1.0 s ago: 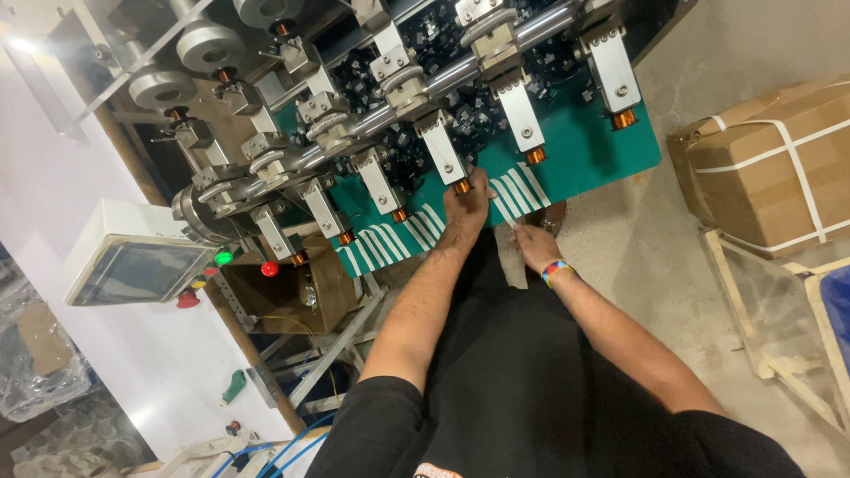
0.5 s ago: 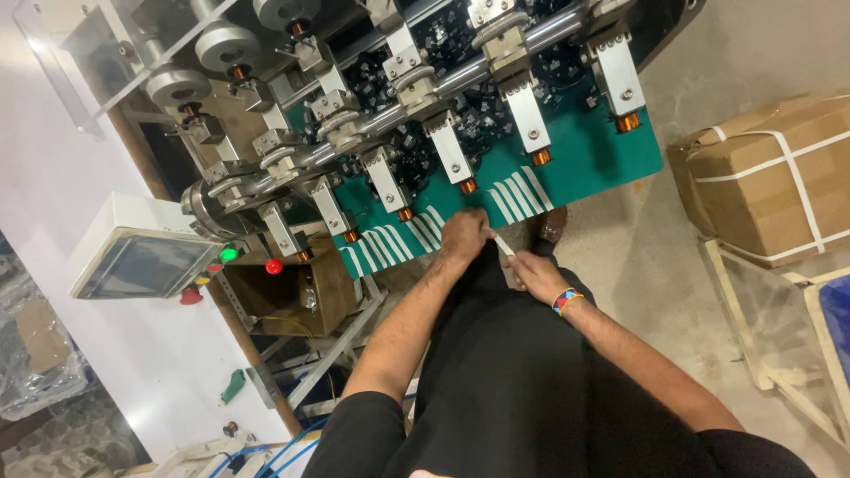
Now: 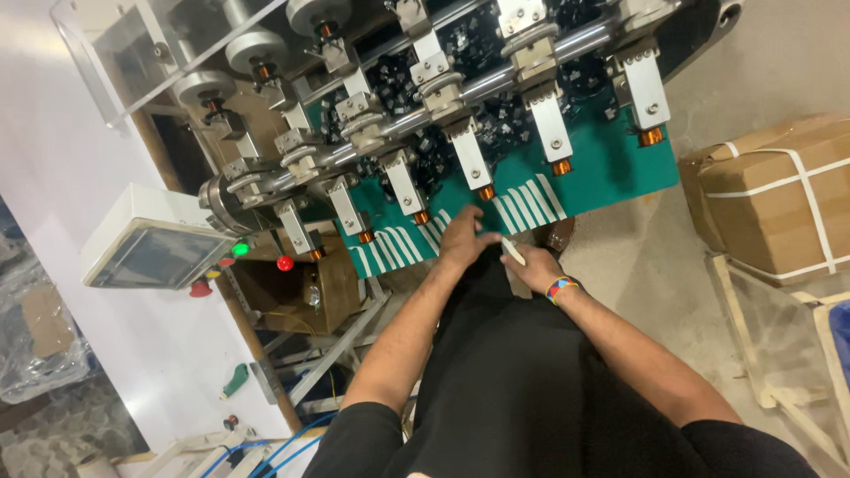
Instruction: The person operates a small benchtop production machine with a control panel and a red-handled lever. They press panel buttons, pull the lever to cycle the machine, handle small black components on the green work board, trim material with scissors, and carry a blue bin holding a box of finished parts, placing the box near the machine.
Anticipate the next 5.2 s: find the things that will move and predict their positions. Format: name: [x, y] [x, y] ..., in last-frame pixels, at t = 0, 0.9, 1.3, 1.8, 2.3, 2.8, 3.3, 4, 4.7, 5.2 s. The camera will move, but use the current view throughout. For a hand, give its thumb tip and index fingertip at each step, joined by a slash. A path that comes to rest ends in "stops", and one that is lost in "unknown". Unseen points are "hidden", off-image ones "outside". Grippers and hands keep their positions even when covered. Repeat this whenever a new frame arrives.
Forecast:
roll of white tape: [518, 272] [510, 280] [508, 283] [492, 284] [481, 277] [493, 284] [476, 284] [466, 276] [435, 274] [410, 236]
left hand: [504, 236]/[482, 210] [494, 244]/[484, 242] [483, 212]/[468, 187] [476, 215]/[465, 215] [479, 260]/[466, 232] [469, 208]/[463, 193] [471, 243]/[460, 242] [450, 261]/[439, 251] [416, 228]/[418, 219] [428, 302]/[423, 300]
right hand: [486, 244]/[493, 237] [482, 262]/[484, 274] [482, 244]/[483, 262] [485, 253]/[478, 268] [461, 272]/[467, 263] [477, 241]/[478, 258] [467, 270]/[467, 277] [452, 267]/[465, 274] [428, 259]/[428, 272] [420, 253]/[408, 238]

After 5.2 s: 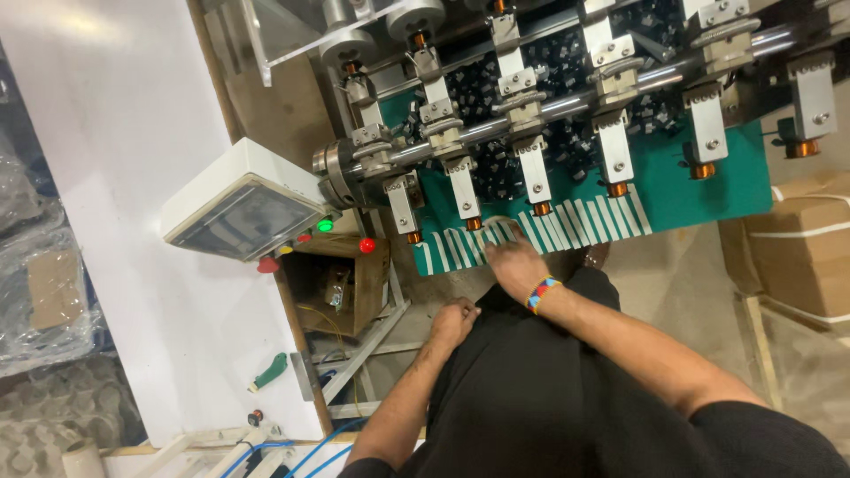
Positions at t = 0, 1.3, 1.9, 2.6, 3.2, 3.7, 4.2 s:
roll of white tape: [499, 232] [452, 181] stops
black-handled scissors: hidden [740, 222] outside outside [803, 12] outside [752, 24]
left hand: [483, 308]/[476, 306] [587, 270]/[583, 274] outside outside [678, 6]/[651, 27] outside [585, 3]/[564, 27]
right hand: [494, 254]/[483, 238] [753, 228]/[730, 201] outside outside [816, 43]/outside outside [781, 70]/outside

